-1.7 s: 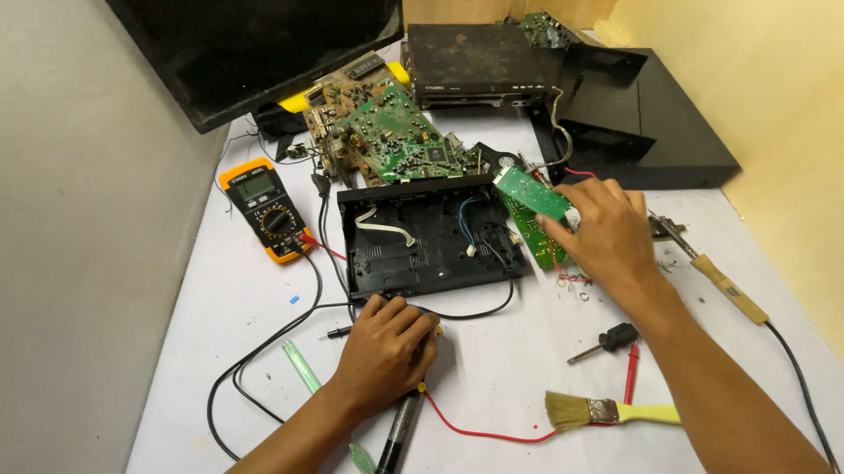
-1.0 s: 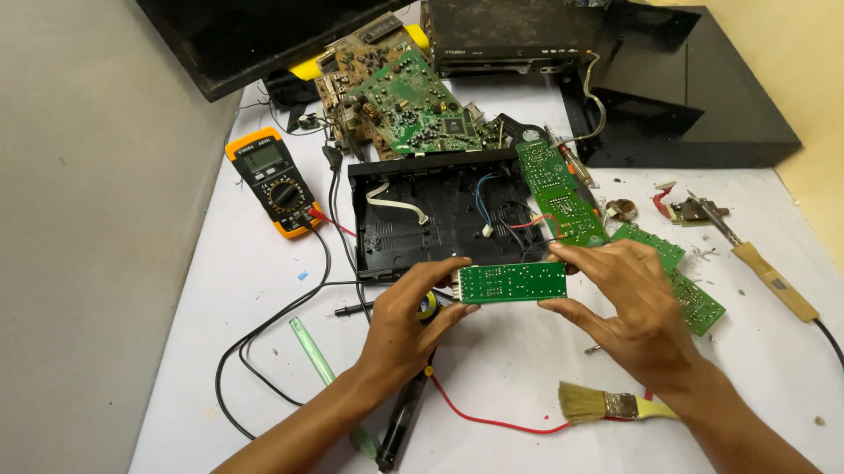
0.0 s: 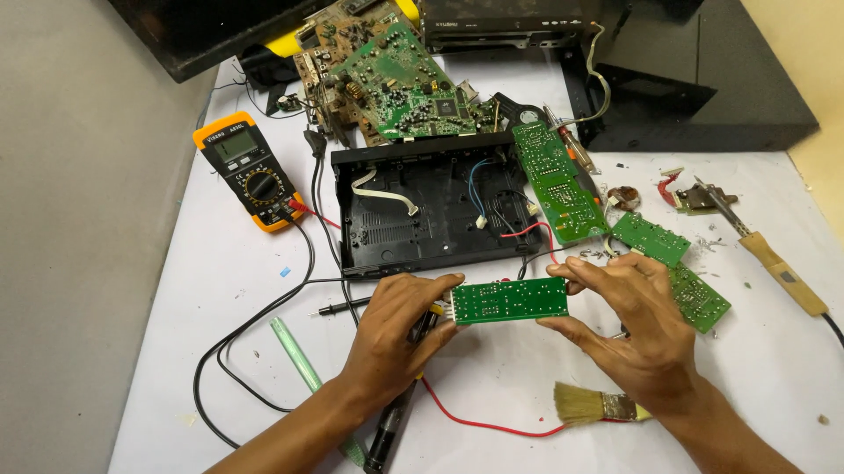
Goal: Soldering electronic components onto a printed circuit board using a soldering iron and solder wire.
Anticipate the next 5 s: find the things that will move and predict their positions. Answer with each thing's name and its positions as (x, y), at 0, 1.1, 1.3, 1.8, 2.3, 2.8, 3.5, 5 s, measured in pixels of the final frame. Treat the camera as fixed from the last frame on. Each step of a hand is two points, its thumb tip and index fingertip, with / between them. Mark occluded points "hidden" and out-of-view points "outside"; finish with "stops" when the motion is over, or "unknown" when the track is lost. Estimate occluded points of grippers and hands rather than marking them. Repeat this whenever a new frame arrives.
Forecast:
narrow green circuit board with white connector: (508, 300) (524, 352) (521, 340) (524, 329) (521, 325) (498, 298) (498, 296) (493, 338)
left hand: (461, 322)/(457, 278) (478, 349)/(485, 329) (469, 342)/(483, 326) (464, 346)/(473, 336) (457, 337)/(461, 327) (446, 309)/(443, 280) (444, 307)/(443, 279) (358, 275)/(356, 273)
right hand: (540, 320)/(577, 267) (563, 305)/(556, 303) (573, 300)/(554, 298) (592, 297)/(562, 288) (567, 300)/(568, 288) (530, 323)/(547, 282) (528, 320)/(546, 278) (531, 352)/(512, 311)

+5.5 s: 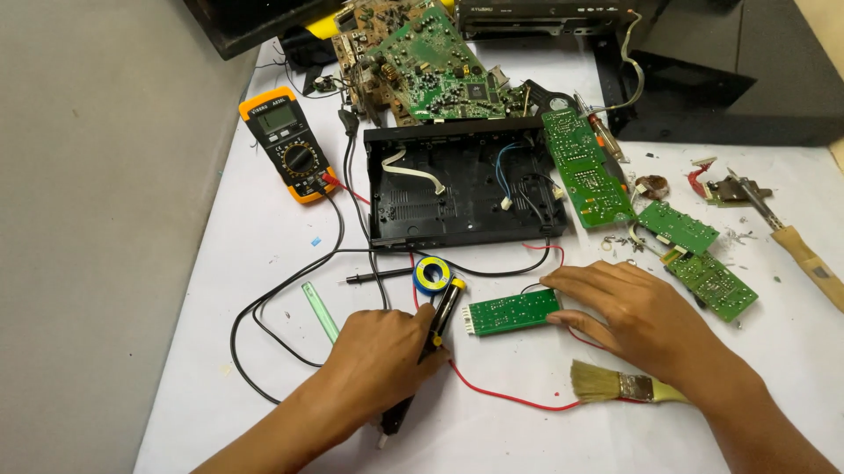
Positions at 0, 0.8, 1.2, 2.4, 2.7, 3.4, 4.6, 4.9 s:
black and yellow desoldering pump: (425, 355) (268, 303) (231, 293) stops
soldering iron with wooden handle: (791, 242) (791, 242) (791, 242) (828, 256) (787, 307) (815, 318) outside outside
small bright green circuit board: (678, 228) (678, 228) (678, 228) (678, 228) (678, 228) (678, 228) (697, 220) (685, 196)
left hand: (442, 351)/(415, 332) (281, 284)/(249, 300) (428, 302)/(435, 250) (654, 364)/(638, 341) (832, 405)/(820, 390) outside (687, 230)/(722, 237) (646, 190)/(736, 161)
right hand: (555, 321)/(545, 284) (627, 272)/(628, 242) (681, 328)/(682, 299) outside outside outside outside outside

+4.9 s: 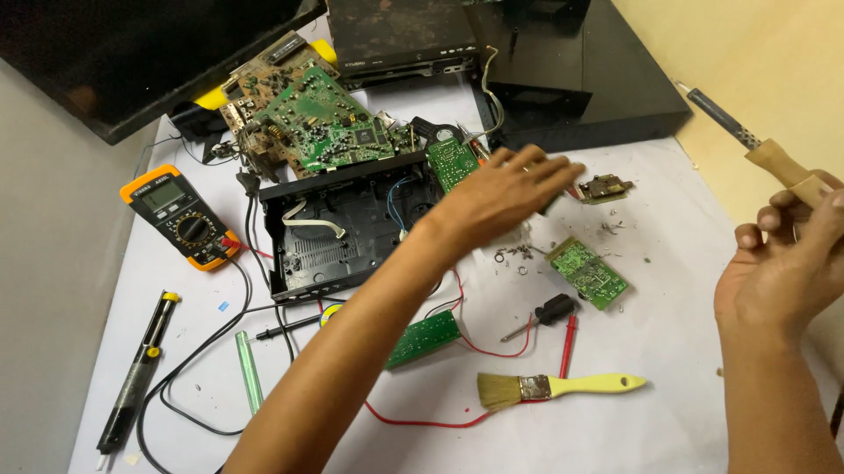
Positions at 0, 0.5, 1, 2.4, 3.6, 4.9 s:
soldering iron with wooden handle: (772, 158) (782, 155) (770, 155) (630, 207) (620, 208) (623, 206)
small bright green circuit board: (547, 203) hidden hidden (370, 244) stops
olive green circuit board with yellow edge: (587, 273) (587, 273) (587, 273) (351, 220) (335, 223) (335, 223)
left hand: (521, 201)/(581, 166) (519, 237)/(556, 216) (454, 245)/(499, 216) (332, 244)/(361, 194) (410, 373)/(402, 321) (405, 363)/(402, 328)
right hand: (839, 192)/(816, 183) outside/(828, 179) (820, 197)/(803, 204) (665, 207)/(653, 215) (653, 206)/(646, 214) (641, 194)/(654, 211)

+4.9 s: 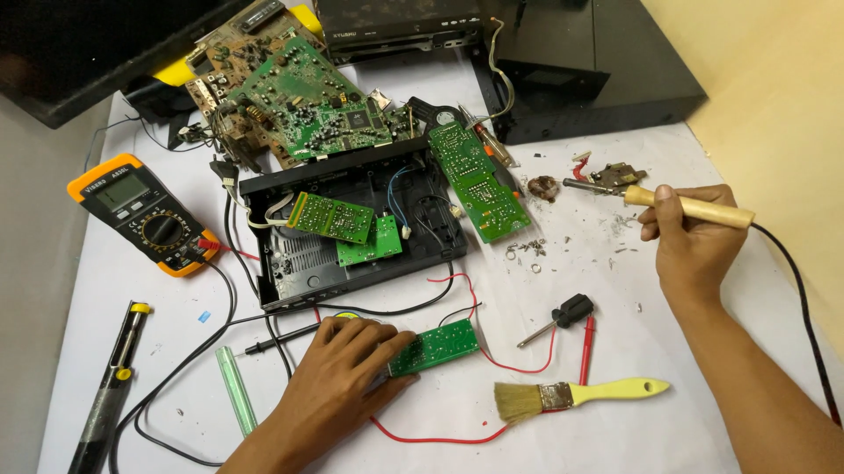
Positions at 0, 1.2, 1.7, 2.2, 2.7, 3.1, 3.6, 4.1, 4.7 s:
soldering iron with wooden handle: (653, 199) (645, 199) (655, 176) (670, 175) (651, 233) (602, 278) (622, 252) (629, 183) (624, 222)
blue and yellow solder wire spool: (346, 317) (346, 317) (346, 317) (346, 317) (346, 327) (343, 327) (309, 330) (299, 332) (325, 349)
left hand: (416, 374)/(412, 336) (420, 386)/(409, 329) (301, 352)/(302, 346) (325, 358)/(328, 318) (364, 344)/(364, 307) (354, 339)/(361, 307) (318, 330)/(330, 320) (318, 319)/(318, 318) (339, 344)/(337, 339)
right hand: (665, 184)/(677, 203) (659, 181)/(675, 201) (679, 184)/(677, 184) (697, 197)/(695, 216) (685, 227)/(685, 234) (632, 266)/(637, 273) (660, 249)/(649, 255) (655, 203)/(647, 198) (646, 244)/(644, 252)

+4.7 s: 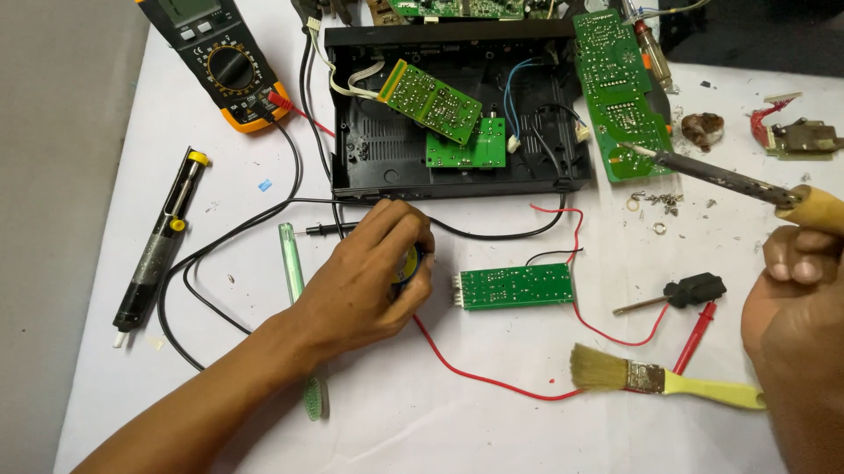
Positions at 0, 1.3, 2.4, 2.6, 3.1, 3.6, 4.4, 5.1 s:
narrow green circuit board with white connector: (514, 286) (522, 284) (543, 287) stops
soldering iron with wooden handle: (800, 204) (738, 228) (760, 232) (752, 264) (667, 287) (666, 282) (738, 252) (720, 260)
blue and yellow solder wire spool: (407, 265) (418, 277) (448, 273) (499, 326) (514, 356) (499, 349) (449, 301) (432, 293)
left hand: (423, 263)/(423, 257) (474, 297)/(450, 248) (472, 282)/(469, 244) (536, 345)/(516, 297) (566, 399)/(545, 331) (542, 374)/(539, 347) (481, 296)/(479, 291) (457, 283)/(457, 281)
right hand: (820, 239)/(812, 247) (798, 229)/(795, 235) (801, 273)/(793, 241) (710, 326)/(754, 311) (595, 358)/(659, 339) (634, 360)/(644, 326) (779, 308)/(752, 244) (782, 253)/(770, 257)

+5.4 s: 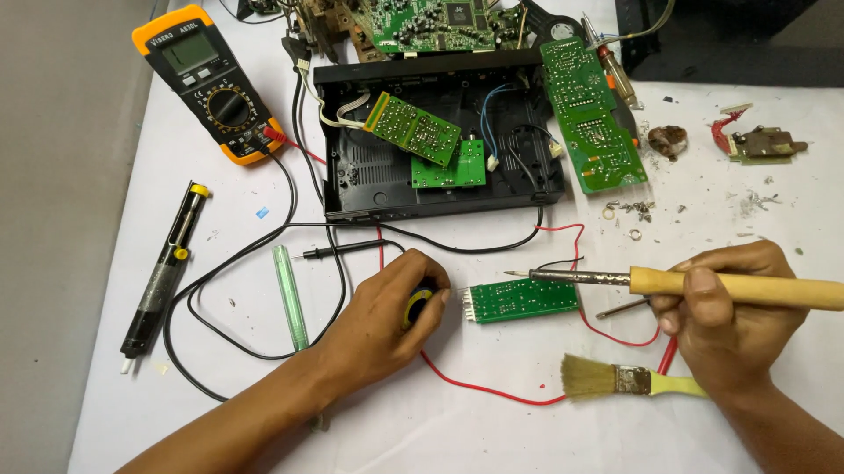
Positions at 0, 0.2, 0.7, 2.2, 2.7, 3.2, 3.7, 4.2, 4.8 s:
soldering iron with wooden handle: (666, 282) (663, 282) (660, 283) (643, 308) stops
right hand: (698, 266)/(702, 275) (690, 263)/(694, 272) (690, 267)/(695, 277) (671, 301)/(682, 305) stops

